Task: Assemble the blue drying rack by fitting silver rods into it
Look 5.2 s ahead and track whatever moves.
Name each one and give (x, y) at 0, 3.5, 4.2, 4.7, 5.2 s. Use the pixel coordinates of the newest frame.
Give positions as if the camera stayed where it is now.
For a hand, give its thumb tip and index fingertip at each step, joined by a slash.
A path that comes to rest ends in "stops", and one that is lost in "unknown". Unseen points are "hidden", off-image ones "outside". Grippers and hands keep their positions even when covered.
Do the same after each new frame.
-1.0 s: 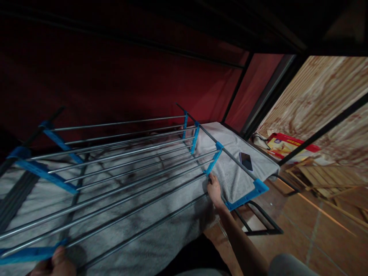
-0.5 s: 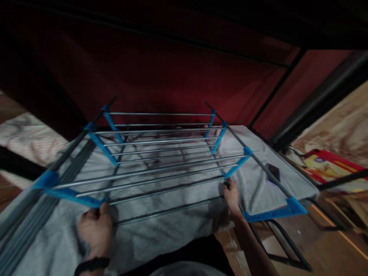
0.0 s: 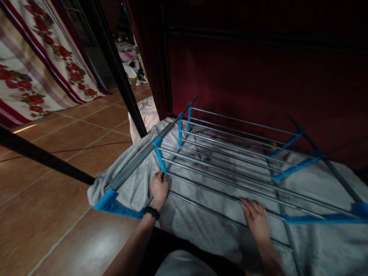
blue and silver drying rack: (224, 167) (227, 160) stops
silver metal rod: (225, 218) (220, 210) (216, 206) (219, 205) (225, 208)
left hand: (165, 176)/(166, 172) (192, 203)/(193, 198) unknown
right hand: (243, 208)/(240, 200) (283, 235)/(278, 234) (287, 228)/(284, 229) (303, 238)/(287, 233) (300, 238)/(285, 231)

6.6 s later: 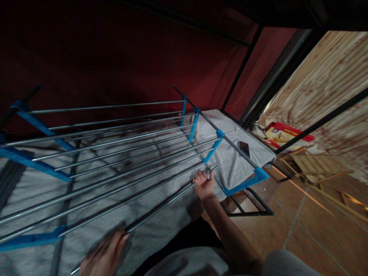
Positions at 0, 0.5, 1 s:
silver metal rod: (155, 210) (152, 208) (161, 205)
right hand: (212, 171)/(206, 178) (212, 169)/(208, 172) (218, 168)/(215, 171)

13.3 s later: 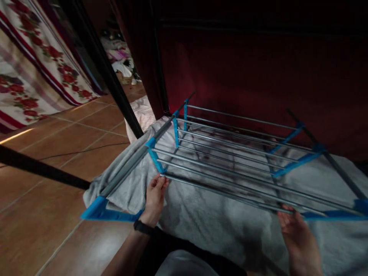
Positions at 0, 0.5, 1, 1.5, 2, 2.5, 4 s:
left hand: (166, 178)/(163, 177) (164, 174)/(162, 174) (165, 173)/(164, 171) (165, 172)/(164, 171) (165, 173)/(164, 171) (166, 171)/(165, 173) (147, 160)/(161, 166)
right hand: (294, 214)/(293, 212) (296, 213)/(293, 210) (295, 213)/(290, 210) (235, 209)/(232, 205) (222, 202)/(220, 190) (219, 194)/(213, 187) (218, 195)/(213, 188)

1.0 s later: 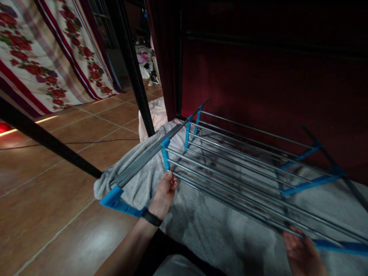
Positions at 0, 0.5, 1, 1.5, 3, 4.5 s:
left hand: (172, 173)/(172, 171) (173, 173)/(171, 171) (172, 173)/(171, 172) (174, 172)/(172, 173) (158, 159)/(169, 165) (161, 158)/(168, 165)
right hand: (304, 236)/(299, 233) (239, 221)/(236, 217) (227, 212)/(225, 199) (223, 203)/(218, 194) (223, 204)/(218, 196) (215, 198)/(210, 194)

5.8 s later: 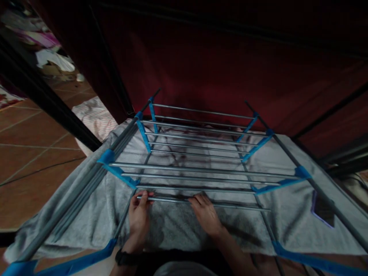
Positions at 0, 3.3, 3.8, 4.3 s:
silver metal rod: (200, 203) (193, 190) (202, 190) (204, 191)
right hand: (194, 206)/(187, 202) (248, 189)/(248, 191) (247, 193)/(247, 191) (235, 193)/(232, 193)

